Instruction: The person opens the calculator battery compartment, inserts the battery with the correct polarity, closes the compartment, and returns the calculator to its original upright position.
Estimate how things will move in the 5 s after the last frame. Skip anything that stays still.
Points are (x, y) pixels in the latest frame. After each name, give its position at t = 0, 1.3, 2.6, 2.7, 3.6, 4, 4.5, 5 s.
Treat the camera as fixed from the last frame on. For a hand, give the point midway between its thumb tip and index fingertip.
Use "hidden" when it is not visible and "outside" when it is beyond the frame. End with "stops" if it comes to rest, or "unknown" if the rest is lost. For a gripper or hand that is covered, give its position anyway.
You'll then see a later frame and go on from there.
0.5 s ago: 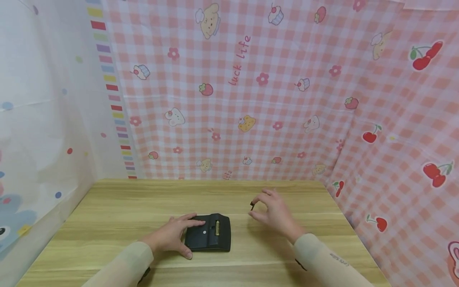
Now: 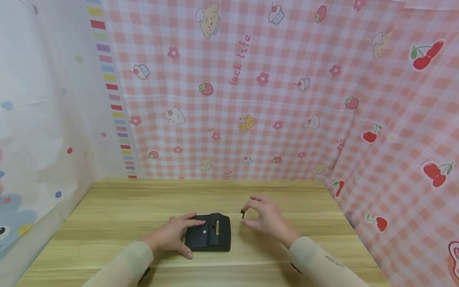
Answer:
small black battery cover: (243, 214) (218, 226) (215, 228) stops
right hand: (241, 213) (219, 225) (214, 225) stops

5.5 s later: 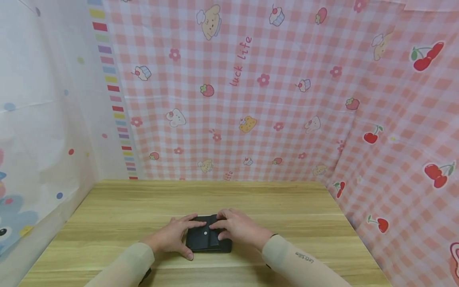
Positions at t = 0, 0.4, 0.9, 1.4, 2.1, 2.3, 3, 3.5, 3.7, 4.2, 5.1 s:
right hand: (213, 228) (215, 222) (229, 217) (223, 222) (222, 223) (222, 223) (221, 222) (221, 222) (222, 219) (223, 217) (228, 222)

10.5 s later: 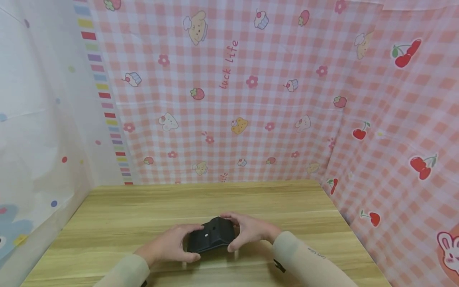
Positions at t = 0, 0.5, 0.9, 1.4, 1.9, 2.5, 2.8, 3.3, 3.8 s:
black calculator: (212, 235) (212, 230) (213, 227) (212, 221) (209, 215) (209, 210) (209, 211) (211, 213) (213, 215)
left hand: (203, 236) (203, 233) (203, 228) (198, 222) (194, 218) (193, 215) (194, 216) (194, 218) (195, 220)
right hand: (223, 227) (225, 224) (225, 221) (227, 215) (229, 212) (229, 205) (230, 202) (231, 200) (232, 199)

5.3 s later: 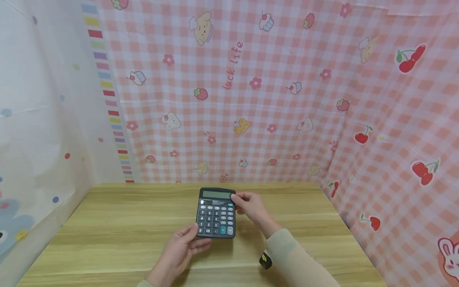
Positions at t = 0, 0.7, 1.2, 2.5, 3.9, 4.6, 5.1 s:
right hand: (230, 194) (227, 206) (226, 214) (227, 219) (230, 220) (229, 220) (231, 216)

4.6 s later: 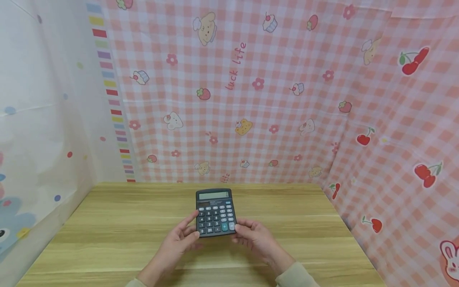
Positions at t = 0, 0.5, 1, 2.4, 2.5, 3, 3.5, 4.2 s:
black calculator: (216, 213) (217, 214) (217, 214) (216, 191) (216, 191) (218, 193) (222, 195) (222, 199)
left hand: (199, 217) (200, 218) (200, 217) (202, 193) (202, 193) (205, 192) (208, 197) (209, 199)
right hand: (230, 221) (233, 216) (232, 216) (231, 191) (231, 191) (231, 194) (235, 196) (234, 204)

